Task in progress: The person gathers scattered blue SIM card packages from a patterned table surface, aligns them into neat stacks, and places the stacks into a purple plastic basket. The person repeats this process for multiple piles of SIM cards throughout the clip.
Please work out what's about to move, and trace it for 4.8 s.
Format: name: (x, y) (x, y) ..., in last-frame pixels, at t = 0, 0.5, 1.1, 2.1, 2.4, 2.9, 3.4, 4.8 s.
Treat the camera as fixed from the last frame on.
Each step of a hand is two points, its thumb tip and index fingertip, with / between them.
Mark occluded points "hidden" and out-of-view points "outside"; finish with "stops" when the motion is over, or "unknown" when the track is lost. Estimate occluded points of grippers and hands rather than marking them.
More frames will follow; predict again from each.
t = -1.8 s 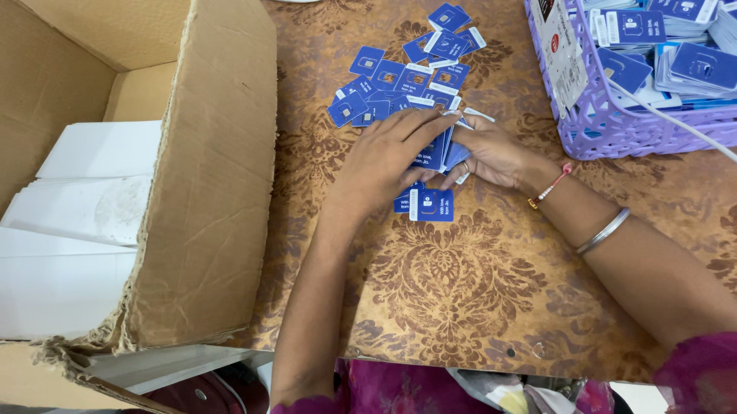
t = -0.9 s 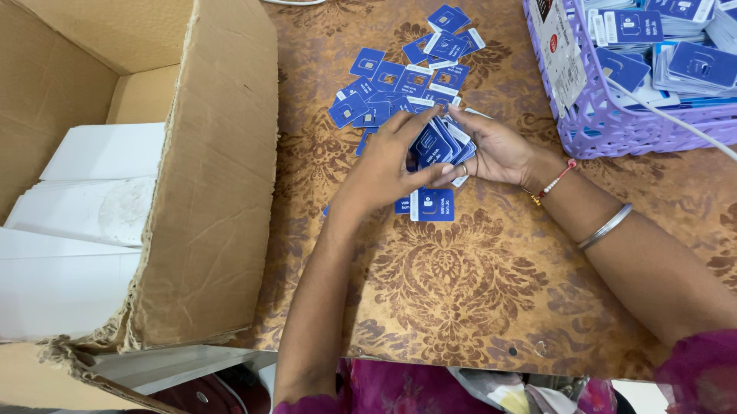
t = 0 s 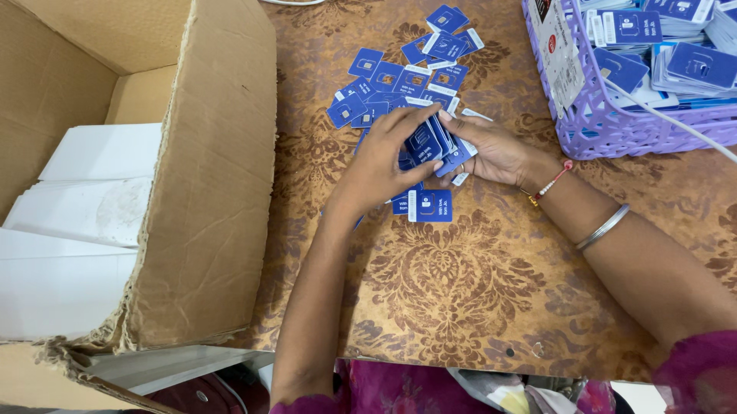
stack of blue SIM cards: (435, 144) (426, 138) (442, 146) (436, 137) (441, 149) (447, 149) (441, 149) outside
left hand: (437, 170)/(437, 105) (429, 158)/(420, 91) (445, 177)/(455, 118) (444, 152)/(436, 102) (442, 174)/(437, 108) (459, 179)/(447, 99) (447, 177)/(448, 94) (634, 121)/(630, 53)
right hand: (448, 113)/(427, 131) (449, 118)/(420, 129) (452, 112)/(438, 108) (451, 127)/(433, 119) (449, 124)/(434, 125) (453, 113)/(425, 99) (447, 113)/(414, 107) (629, 24)/(625, 6)

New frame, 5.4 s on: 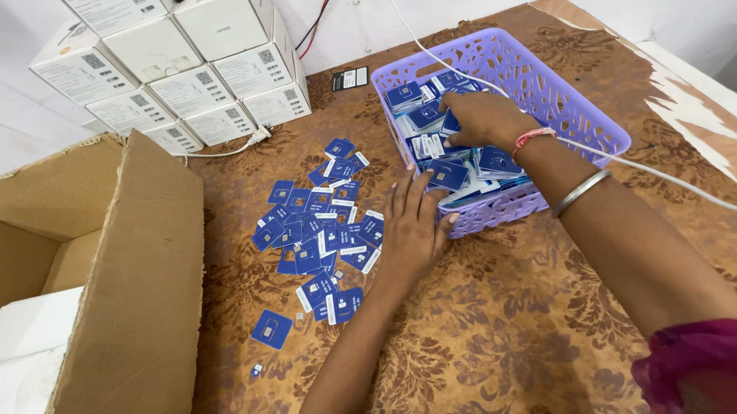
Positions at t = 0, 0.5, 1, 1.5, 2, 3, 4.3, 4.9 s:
stack of blue SIM cards: (453, 118) (424, 112) (418, 106) (432, 133) stops
stack of blue SIM cards: hidden hidden hidden (311, 266) (311, 266) (326, 261) (333, 277) (303, 276)
left hand: (456, 214)/(442, 192) (455, 214)/(440, 194) (457, 213)/(441, 189) (397, 264)/(379, 231) (353, 326)/(287, 272) (352, 281)/(319, 239) (347, 278)/(349, 255) (329, 275)/(319, 254)
right hand: (450, 146)/(447, 110) (423, 134)/(427, 101) (403, 119)/(428, 85) (313, 213)/(312, 203) (362, 227)/(372, 208) (346, 225)/(336, 219) (374, 189)/(354, 193) (340, 218)/(311, 233)

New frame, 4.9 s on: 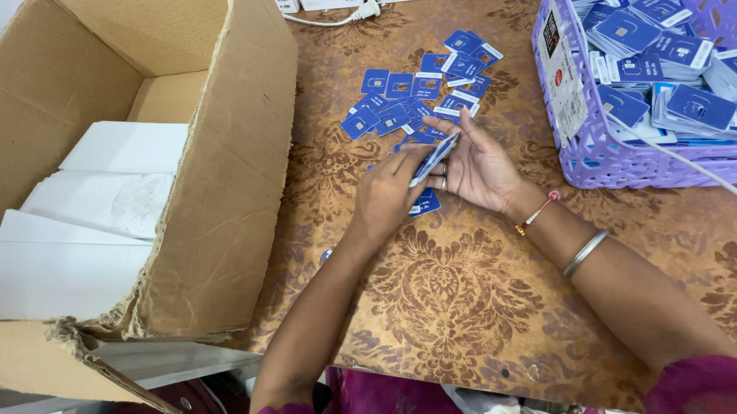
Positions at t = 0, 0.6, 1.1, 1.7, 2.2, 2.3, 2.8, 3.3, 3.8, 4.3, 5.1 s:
stack of blue SIM cards: (435, 158) (432, 177) (434, 173) (433, 166) (446, 189) (446, 189) (436, 177) (424, 160) (428, 167) (449, 176) (443, 175)
single blue SIM card: hidden hidden hidden hidden hidden hidden hidden hidden hidden (465, 205) (461, 252)
left hand: (428, 174)/(427, 147) (448, 195)/(423, 136) (431, 203)/(437, 145) (445, 195)/(428, 137) (436, 221)/(460, 161) (439, 225)/(460, 162) (437, 204)/(429, 142) (431, 164)/(396, 127) (444, 194)/(415, 141) (474, 224)/(443, 152) (447, 206)/(445, 148)
right hand: (469, 111)/(423, 121) (440, 131)/(406, 136) (449, 123)/(412, 131) (456, 118)/(417, 130) (456, 118)/(419, 141) (455, 118)/(417, 140) (447, 127)/(410, 159) (453, 122)/(417, 128) (454, 124)/(413, 130) (459, 119)/(422, 126) (470, 112)/(420, 132)

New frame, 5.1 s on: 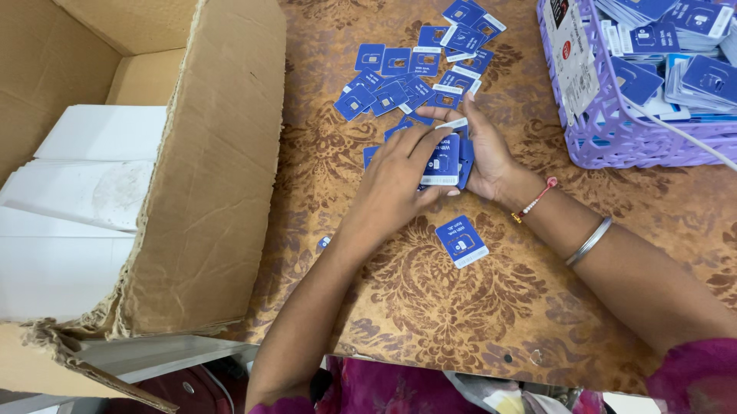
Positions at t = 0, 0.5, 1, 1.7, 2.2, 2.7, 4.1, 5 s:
stack of blue SIM cards: (444, 160) (432, 146) (504, 95) (495, 107) (473, 120) (459, 131) (476, 113) (448, 124)
single blue SIM card: (462, 240) (462, 240) (467, 237) (409, 161) (392, 154) (415, 135) hidden hidden
left hand: (448, 192)/(445, 129) (441, 179)/(426, 111) (480, 243)/(451, 146) (431, 172)/(396, 115) (401, 167)/(379, 116) (420, 163)/(402, 93) (392, 128)/(392, 104) (417, 128)/(412, 117)
right hand: (472, 89)/(418, 112) (461, 87)/(409, 116) (520, 47)/(488, 45) (506, 67)/(477, 68) (477, 83)/(451, 85) (460, 95)/(430, 97) (489, 75)/(462, 77) (459, 98)/(433, 91)

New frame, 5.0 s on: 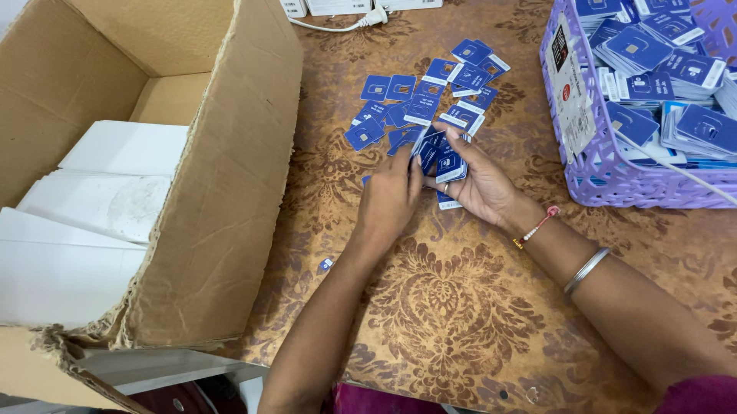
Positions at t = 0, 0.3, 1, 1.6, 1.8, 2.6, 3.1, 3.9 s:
stack of blue SIM cards: (447, 159) (447, 163) (439, 170) (434, 169) (434, 171) (432, 174) (429, 169) (438, 161)
left hand: (417, 162)/(413, 151) (454, 184)/(434, 157) (448, 202)/(435, 139) (442, 198)/(430, 139) (444, 190)/(433, 145) (423, 199)/(425, 149) (426, 184)/(405, 135) (443, 182)/(417, 131)
right hand: (458, 135)/(434, 127) (459, 129)/(430, 120) (455, 135)/(422, 137) (441, 151)/(432, 148) (439, 154)/(424, 143) (434, 169)/(422, 166) (435, 164)/(417, 149) (468, 127)/(429, 136)

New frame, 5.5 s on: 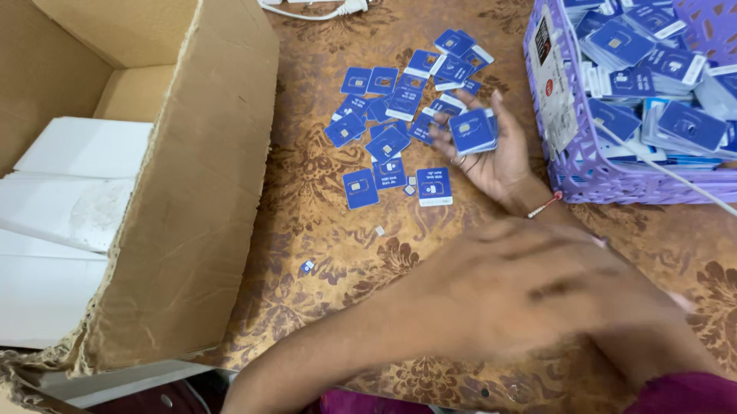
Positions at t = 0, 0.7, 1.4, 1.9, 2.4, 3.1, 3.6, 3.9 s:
stack of blue SIM cards: (473, 131) (501, 90) (505, 87) (518, 91) (520, 90) (483, 102) (452, 128) (459, 125)
small bunch of blue SIM cards: (457, 56) (457, 56) (469, 42) (461, 87) (465, 81) (438, 69) (415, 125) (426, 122)
left hand: (568, 315)/(591, 287) (513, 175)/(540, 150) (487, 57)/(478, 20) (470, 103)/(461, 41) (469, 103)/(460, 61) (444, 77)/(440, 43) (415, 123)/(409, 99) (411, 115)/(421, 85)
right hand: (501, 92)/(457, 94) (528, 60)/(493, 52) (533, 54)/(502, 45) (551, 63)/(520, 59) (554, 62)/(522, 59) (506, 71)/(478, 70) (445, 106)/(439, 103) (452, 111)/(442, 100)

